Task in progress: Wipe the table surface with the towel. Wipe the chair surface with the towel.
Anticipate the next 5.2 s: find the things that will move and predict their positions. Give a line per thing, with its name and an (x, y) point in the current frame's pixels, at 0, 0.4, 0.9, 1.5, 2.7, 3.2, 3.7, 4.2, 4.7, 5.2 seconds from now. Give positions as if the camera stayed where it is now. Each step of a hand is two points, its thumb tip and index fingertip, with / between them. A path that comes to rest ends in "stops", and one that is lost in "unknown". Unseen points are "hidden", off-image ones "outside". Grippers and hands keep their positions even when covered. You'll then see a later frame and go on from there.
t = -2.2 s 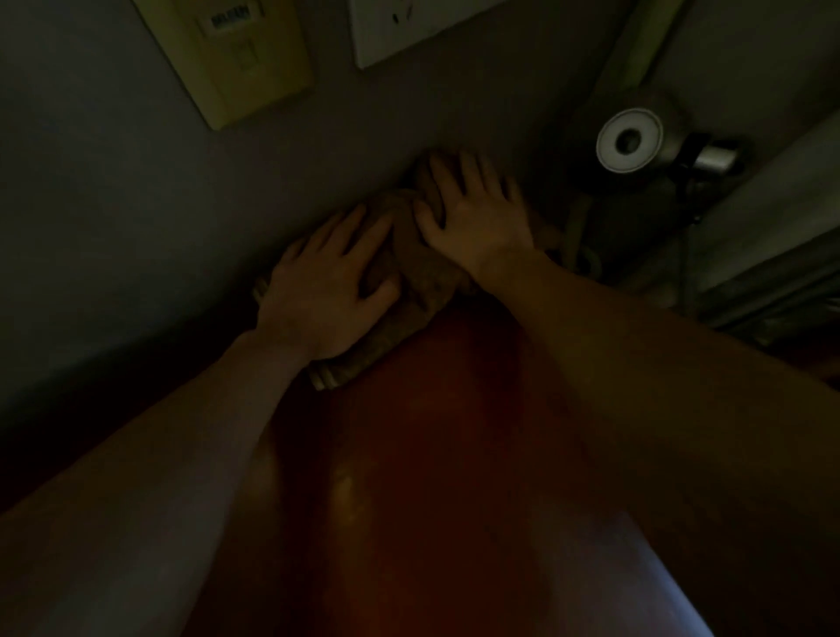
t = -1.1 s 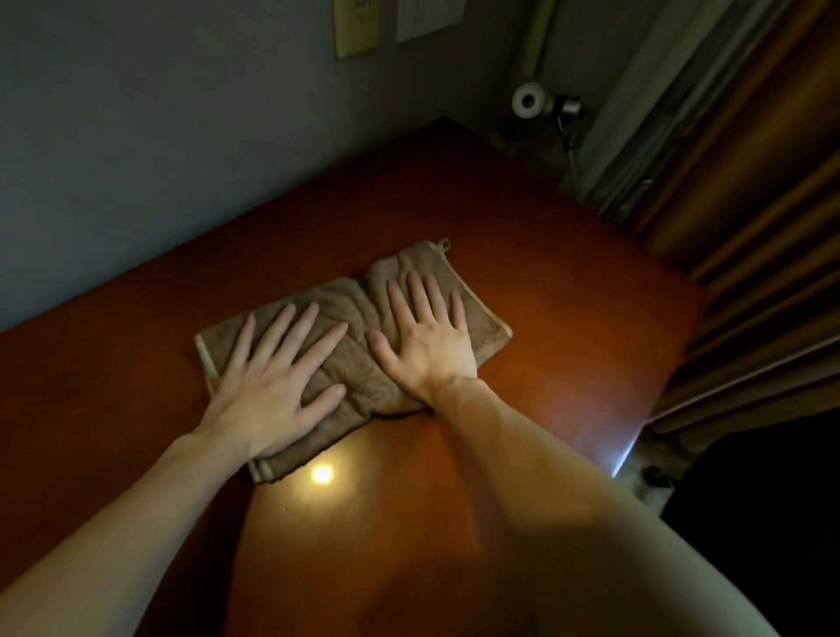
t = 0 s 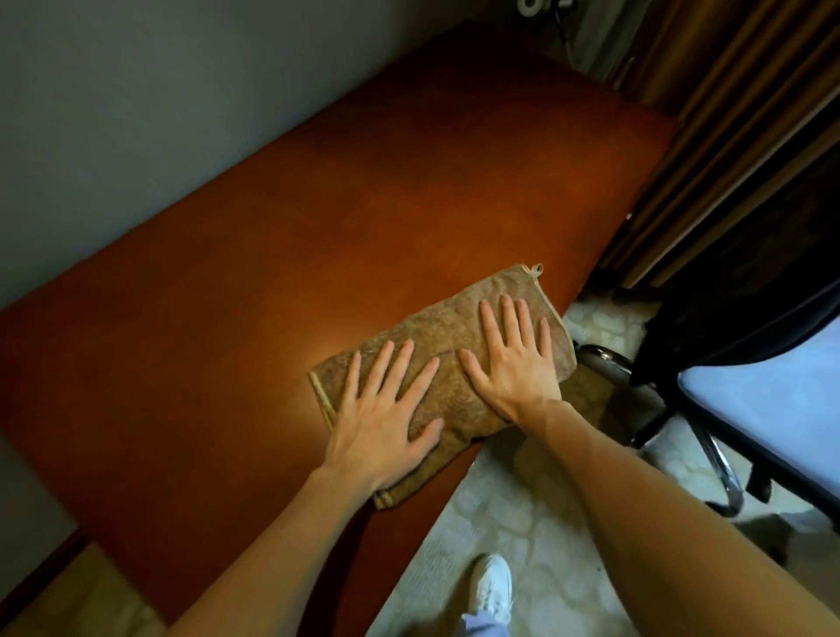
brown towel: (446, 374) (357, 476) (297, 558) (262, 614) (472, 608) hidden outside outside outside outside
left hand: (441, 417)/(432, 356) (337, 533)/(341, 456) outside/(271, 543) outside (593, 611)/(565, 546) unknown
right hand: (464, 346)/(487, 300) (370, 458)/(419, 394) (310, 565)/(376, 485) outside/(344, 547) (522, 565)/(475, 564) unknown

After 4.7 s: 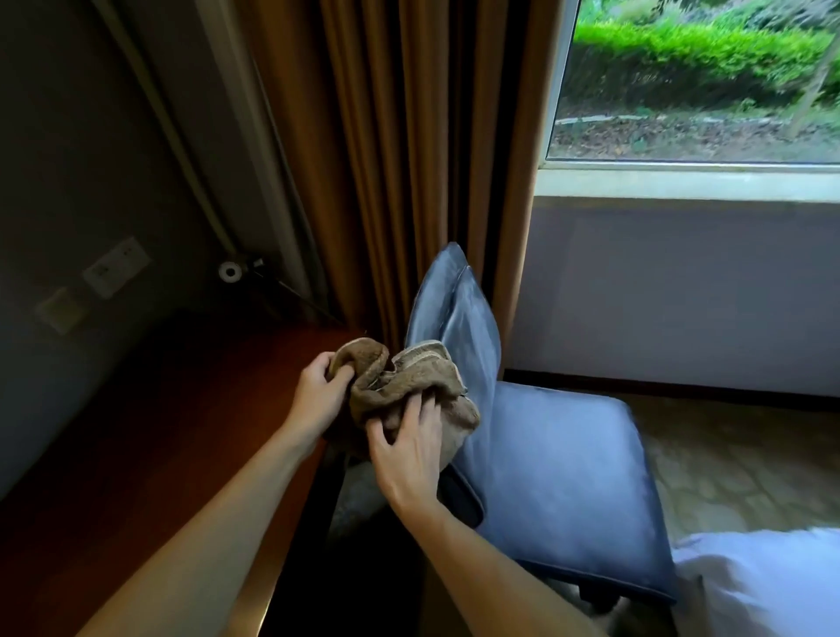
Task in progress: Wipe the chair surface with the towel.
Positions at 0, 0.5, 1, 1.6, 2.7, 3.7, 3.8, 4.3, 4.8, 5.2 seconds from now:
brown towel: (398, 391) (414, 343) (417, 302) (496, 270) (414, 312) (420, 374) (418, 353) (442, 354) (441, 345) (420, 330)
black leather swivel chair: (492, 433) (492, 433) (492, 433) (516, 325) (485, 354) (492, 417) (494, 406) (507, 413) (496, 407) (482, 444)
left hand: (349, 368)/(356, 367) (386, 321)/(390, 320) (401, 268)/(398, 279) (455, 206)/(465, 228) (399, 367)/(407, 357) (419, 452)/(403, 462) (424, 456)/(401, 468) (415, 360)/(395, 371) (422, 357)/(402, 366) (420, 392)/(407, 395)
right hand: (375, 414)/(415, 384) (397, 357)/(418, 327) (448, 311)/(448, 287) (518, 247)/(498, 245) (401, 328)/(416, 302) (403, 394)/(419, 364) (405, 369)/(421, 344) (441, 357)/(455, 347) (441, 348)/(452, 331) (413, 334)/(419, 311)

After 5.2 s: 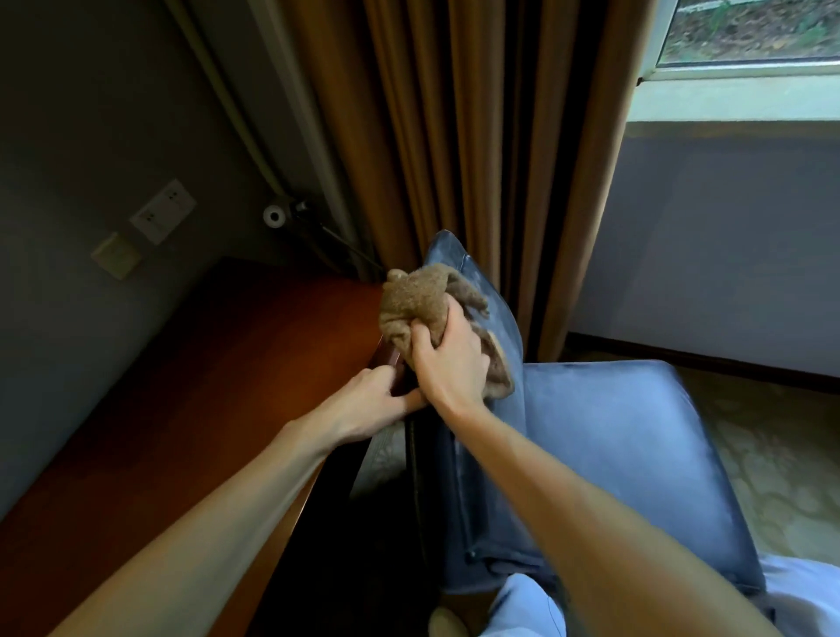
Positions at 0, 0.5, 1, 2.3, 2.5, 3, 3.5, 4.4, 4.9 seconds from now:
brown towel: (433, 315) (432, 248) (428, 274) (425, 398) (439, 421) (547, 569) outside outside outside
black leather swivel chair: (499, 460) (501, 449) (510, 441) (516, 524) (525, 544) outside outside outside outside
left hand: (429, 389)/(419, 387) (437, 404)/(435, 398) (438, 397)/(393, 418) (454, 490)/(425, 457) (477, 531)/(422, 503) outside outside outside outside
right hand: (422, 322)/(437, 290) (420, 253)/(433, 238) (431, 288)/(439, 254) (438, 408)/(433, 367) (449, 415)/(440, 397) (562, 573)/(539, 547) outside outside outside

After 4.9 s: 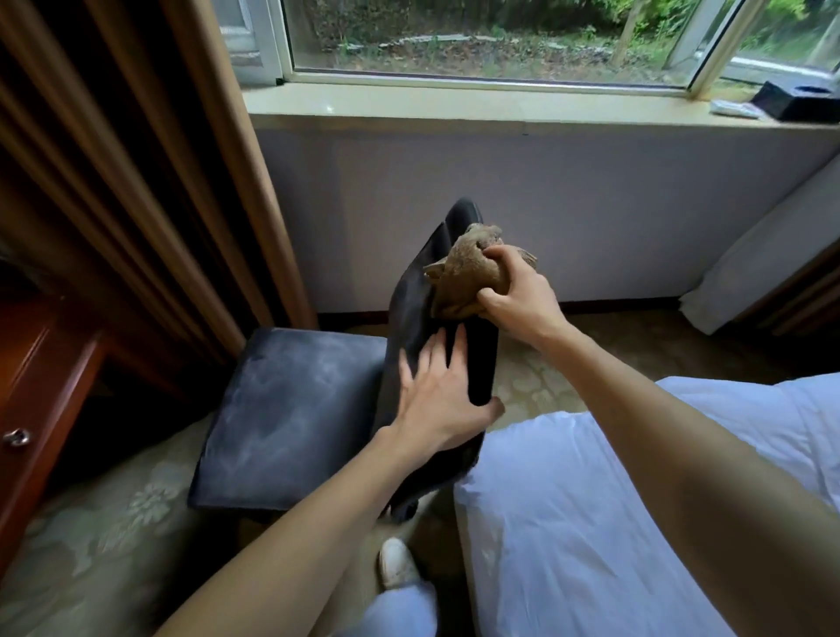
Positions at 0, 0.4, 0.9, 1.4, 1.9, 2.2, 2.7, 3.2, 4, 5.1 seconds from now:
brown towel: (469, 273) (462, 236) (447, 219) (419, 186) (447, 145) (447, 134) (411, 146) (370, 150) (355, 160) (429, 165)
black leather swivel chair: (394, 387) (410, 340) (412, 319) (431, 264) (484, 236) (484, 227) (459, 182) (443, 196) (449, 229) (492, 255)
left hand: (500, 395)/(459, 321) (514, 350)/(465, 281) (513, 314)/(461, 256) (502, 252)/(441, 218) (484, 211)/(438, 221) (454, 172)/(421, 196) (450, 157)/(418, 176) (413, 177)/(421, 199) (417, 185)/(423, 214) (496, 168)/(455, 221)
right hand: (484, 295)/(483, 255) (479, 259)/(469, 222) (471, 239)/(453, 203) (429, 186)/(412, 172) (458, 139)/(444, 131) (458, 129)/(445, 124) (417, 133)/(407, 137) (371, 131)/(357, 145) (364, 148)/(336, 152) (447, 180)/(411, 154)

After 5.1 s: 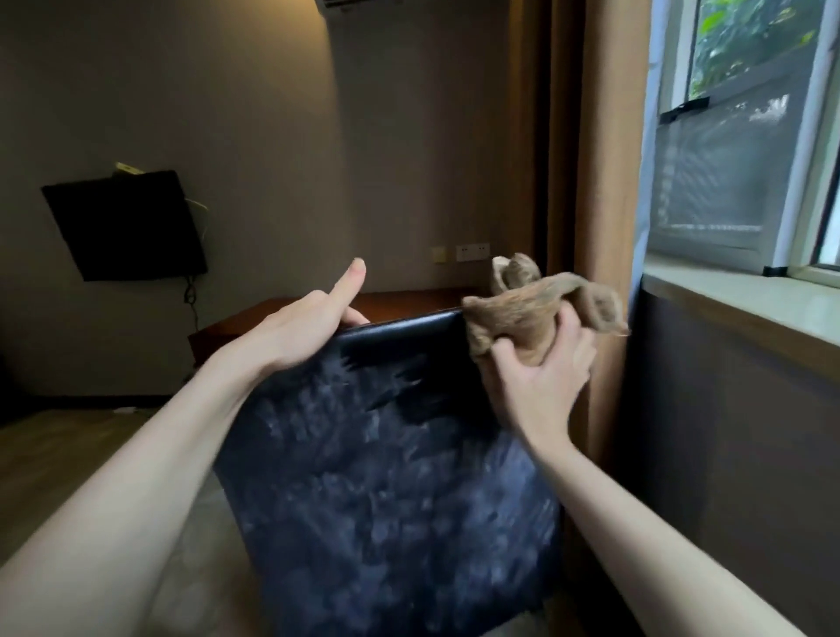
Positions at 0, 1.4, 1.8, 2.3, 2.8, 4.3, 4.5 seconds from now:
brown towel: (535, 318) (318, 449) (314, 405) (366, 474) (334, 433) (309, 540) (312, 491)
black leather swivel chair: (394, 479) (401, 493) (408, 498) (434, 486) (424, 482) (422, 450) (413, 443)
left hand: (360, 250)/(383, 334) (188, 282)/(306, 329) (205, 276)/(323, 329) (278, 275)/(358, 343) (249, 273)/(341, 341) (206, 396)/(230, 389) (185, 474)/(257, 456)
right hand: (505, 337)/(553, 301) (314, 495)/(282, 456) (294, 472)/(258, 412) (361, 510)/(340, 495) (325, 487)/(284, 437) (309, 576)/(276, 554) (291, 535)/(262, 512)

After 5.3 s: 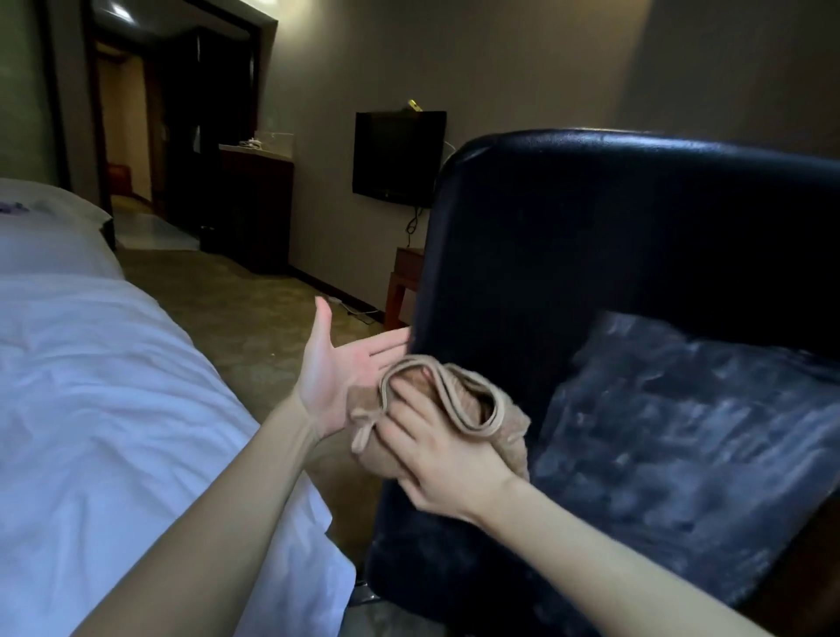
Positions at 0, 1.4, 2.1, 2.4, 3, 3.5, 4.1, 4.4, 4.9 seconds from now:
brown towel: (436, 420) (422, 511) (450, 388) (418, 552) (432, 571) (487, 287) (492, 391) (460, 514) (587, 329)
black leather swivel chair: (617, 387) (597, 383) (584, 365) (581, 372) (573, 376) (605, 393) (629, 376) (621, 373) (636, 409)
left hand: (331, 292)/(427, 338) (330, 330)/(406, 363) (306, 376)/(393, 412) (318, 379)/(395, 425) (382, 422)/(404, 442) (371, 356)/(406, 374) (380, 370)/(417, 390) (366, 378)/(404, 387) (389, 387)/(409, 389)
right hand: (406, 468)/(383, 418) (409, 542)/(393, 523) (416, 445)/(404, 395) (398, 608)/(378, 570) (402, 618)/outside (494, 305)/(467, 264) (463, 423)/(450, 375) (454, 560)/(424, 507) (541, 344)/(513, 303)

